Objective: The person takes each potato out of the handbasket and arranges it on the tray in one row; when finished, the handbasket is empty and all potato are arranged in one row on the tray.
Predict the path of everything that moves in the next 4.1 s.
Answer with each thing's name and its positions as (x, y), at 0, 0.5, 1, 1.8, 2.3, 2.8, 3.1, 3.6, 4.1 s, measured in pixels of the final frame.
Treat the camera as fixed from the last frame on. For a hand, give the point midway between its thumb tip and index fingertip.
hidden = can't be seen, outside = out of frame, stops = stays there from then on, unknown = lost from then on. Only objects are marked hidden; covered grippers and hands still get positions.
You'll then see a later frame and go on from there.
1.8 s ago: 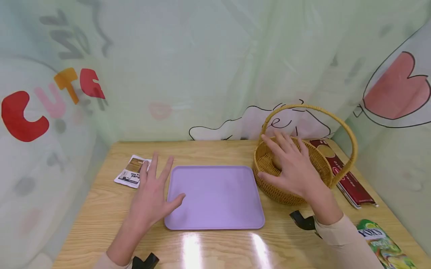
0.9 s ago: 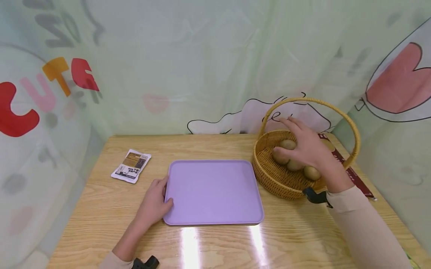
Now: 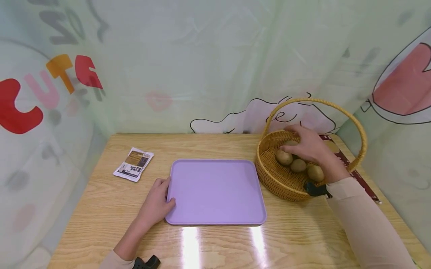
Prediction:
purple plastic tray: (215, 191) (215, 192) (209, 192) stops
brown potato: (284, 157) (284, 157) (283, 157) (279, 155) (283, 148) (272, 145) (262, 146) (243, 145) (225, 152)
left hand: (182, 187) (179, 187) (174, 186) stops
right hand: (292, 138) (290, 146) (288, 153) (286, 153) (290, 147) (279, 145) (269, 144) (250, 145) (232, 152)

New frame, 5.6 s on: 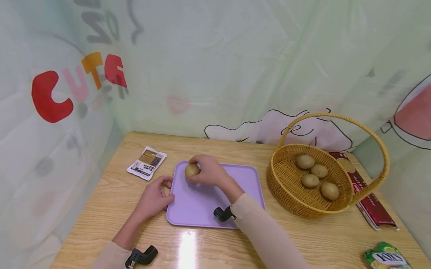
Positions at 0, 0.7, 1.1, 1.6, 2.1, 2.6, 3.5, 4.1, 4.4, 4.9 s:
right hand: (199, 171) (192, 169) (195, 169) (203, 168) (215, 163) (233, 156) (271, 149) (294, 143) (300, 144) (307, 153)

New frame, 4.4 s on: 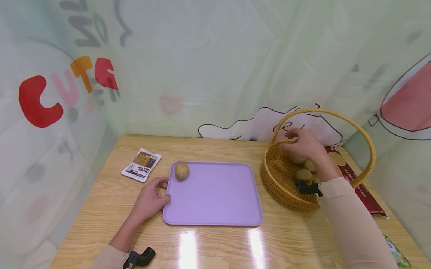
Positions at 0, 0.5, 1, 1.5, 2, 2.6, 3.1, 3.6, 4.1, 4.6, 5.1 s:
brown potato: (297, 158) (296, 157) (296, 158) (292, 161) (290, 156) (280, 150) (267, 148) (249, 151) (235, 155) (224, 159) (211, 167)
right hand: (291, 140) (299, 149) (300, 155) (296, 159) (297, 153) (287, 152) (275, 148) (257, 151) (244, 155) (232, 159) (219, 166)

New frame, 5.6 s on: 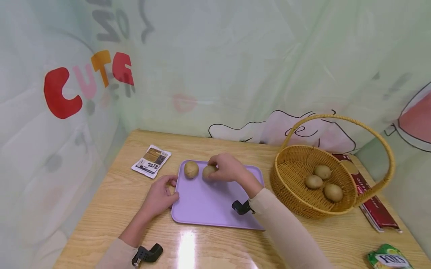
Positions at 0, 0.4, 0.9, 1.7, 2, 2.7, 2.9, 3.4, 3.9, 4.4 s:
right hand: (219, 171) (216, 166) (218, 162) (225, 158) (234, 157) (263, 153) (273, 152) (293, 153) (306, 153) (313, 157)

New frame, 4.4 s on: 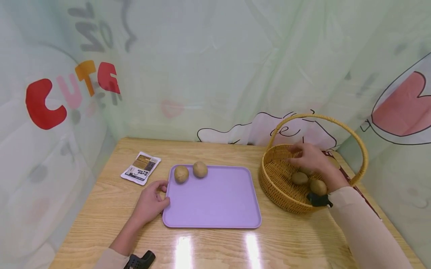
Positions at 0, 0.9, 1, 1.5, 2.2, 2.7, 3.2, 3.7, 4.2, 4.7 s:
brown potato: (300, 178) (296, 178) (294, 177) (290, 172) (278, 161) (263, 156) (241, 160) (228, 166) (220, 171) (215, 172)
right hand: (297, 155) (299, 174) (299, 175) (296, 172) (285, 160) (270, 157) (249, 160) (236, 166) (228, 169) (222, 171)

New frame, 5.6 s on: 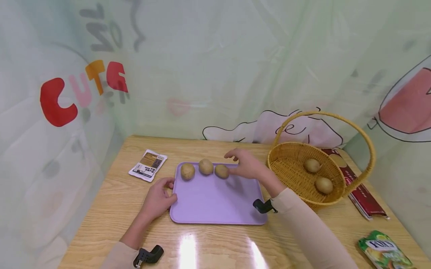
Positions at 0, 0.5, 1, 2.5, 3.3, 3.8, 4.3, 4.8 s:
brown potato: (312, 165) (312, 165) (312, 165) (312, 165) (305, 169) (299, 166) (289, 156) (275, 153)
right hand: (237, 164) (249, 158) (267, 151) (304, 152) (308, 167) (303, 164) (295, 155) (281, 152)

